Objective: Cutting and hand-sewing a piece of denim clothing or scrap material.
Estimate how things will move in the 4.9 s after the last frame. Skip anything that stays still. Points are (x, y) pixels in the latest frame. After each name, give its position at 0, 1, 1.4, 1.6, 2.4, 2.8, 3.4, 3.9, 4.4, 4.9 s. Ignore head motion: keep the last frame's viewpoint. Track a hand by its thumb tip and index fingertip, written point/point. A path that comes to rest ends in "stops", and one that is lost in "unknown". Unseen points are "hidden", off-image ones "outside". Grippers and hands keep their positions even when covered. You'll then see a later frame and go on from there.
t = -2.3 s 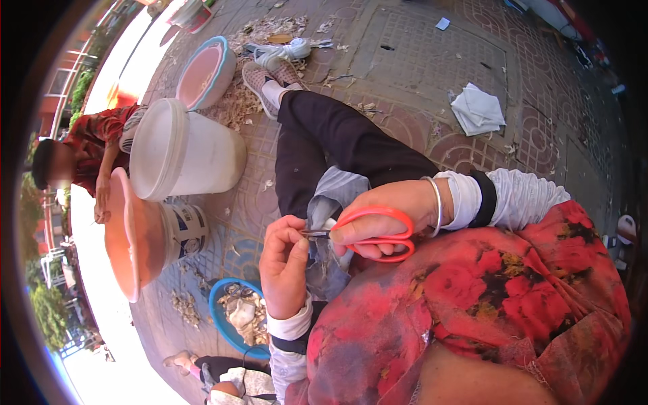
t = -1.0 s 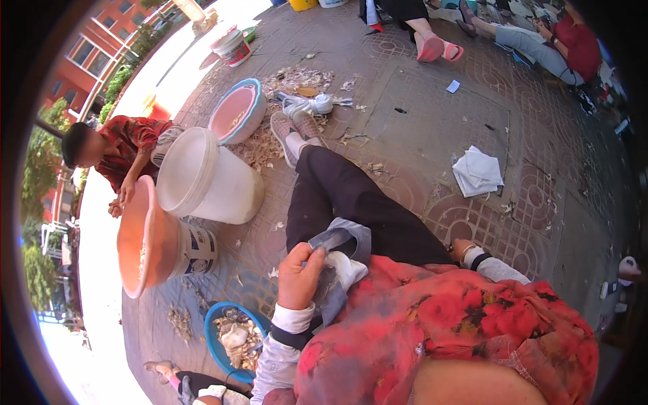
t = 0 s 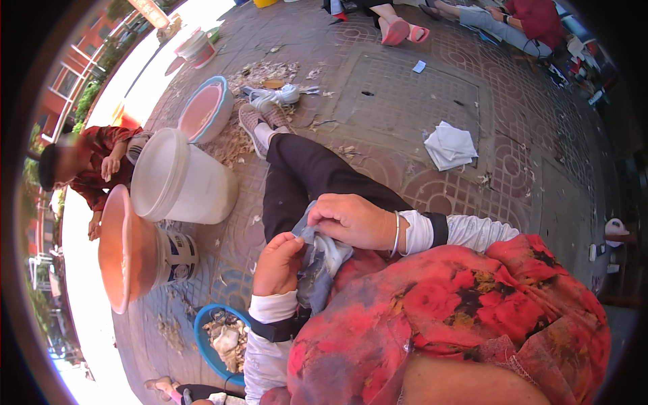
blue denim scrap with white lining: (320, 257) (330, 249) (333, 237) (335, 228) (358, 190) (401, 202) (396, 199) (387, 212) (380, 195) (345, 190)
left hand: (300, 239)/(298, 239) (302, 232)/(304, 226) (322, 232)/(321, 221) (317, 213)/(320, 208) (316, 163)/(319, 159) (369, 210)/(379, 193) (372, 205)/(378, 194) (363, 208)/(370, 199) (299, 169)/(319, 182) (312, 204)/(317, 187)
right hand: (320, 228)/(316, 224) (331, 219)/(331, 217) (394, 134)/(389, 142) (405, 140)/(400, 157) (412, 182)/(420, 177) (415, 162)/(415, 164) (405, 167)/(390, 166) (397, 201)/(388, 191) (369, 175)/(359, 170) (348, 121)/(338, 126)

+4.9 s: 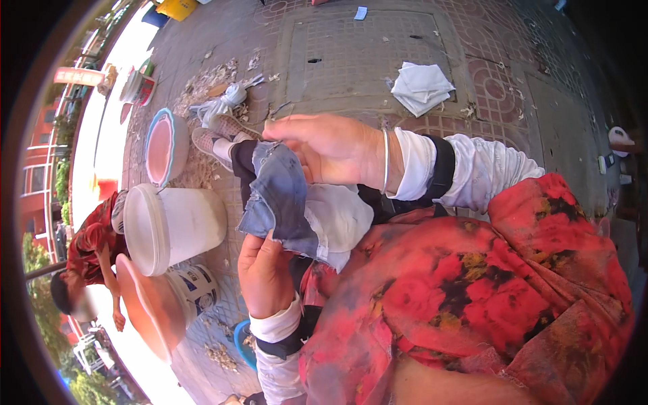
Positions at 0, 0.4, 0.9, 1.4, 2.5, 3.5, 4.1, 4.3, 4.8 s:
blue denim scrap with white lining: (299, 208) (289, 225) (298, 212) (317, 215) (346, 188) (320, 220) (320, 216) (330, 222) (334, 225)
left hand: (271, 236)/(272, 212) (262, 231)/(270, 210) (258, 240)/(261, 228) (257, 240)/(249, 227) (315, 217)/(320, 217) (316, 250)/(319, 237) (322, 250)/(330, 224) (327, 252)/(338, 227) (321, 269)/(325, 249)
right hand: (269, 134)/(265, 141) (307, 248)/(301, 224) (343, 203)/(345, 197) (341, 171)/(341, 170) (383, 187)/(366, 172) (339, 249)/(313, 223) (355, 244)/(350, 230) (366, 235)/(360, 229) (386, 247)/(385, 244)

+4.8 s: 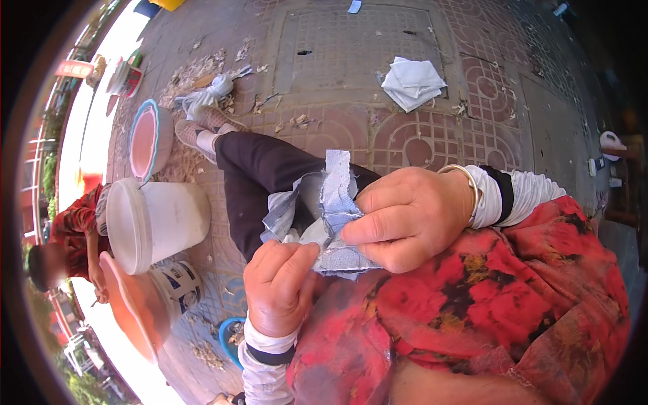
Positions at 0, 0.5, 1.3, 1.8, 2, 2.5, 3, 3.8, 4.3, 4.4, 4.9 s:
blue denim scrap with white lining: (324, 223) (302, 236) (262, 219) (284, 248) (286, 233) (257, 235) (284, 226) (285, 234) (279, 238) stops
left hand: (309, 270)/(314, 249) (263, 237)/(276, 233) (246, 238)/(242, 220) (236, 245)/(235, 223) (235, 245)/(240, 221) (242, 261)/(231, 224) (261, 253)/(246, 227) (253, 258)/(238, 234) (268, 269)/(265, 250) (265, 266)/(262, 254) (241, 254)/(242, 257)
right hand: (379, 248)/(379, 244) (316, 198)/(302, 164) (316, 237)/(295, 216) (290, 231)/(279, 207) (267, 205)/(260, 196) (279, 267)/(259, 255) (281, 251)/(275, 233) (260, 225)/(266, 226) (254, 212)/(256, 210) (261, 216)/(266, 214) (291, 233)/(286, 220)

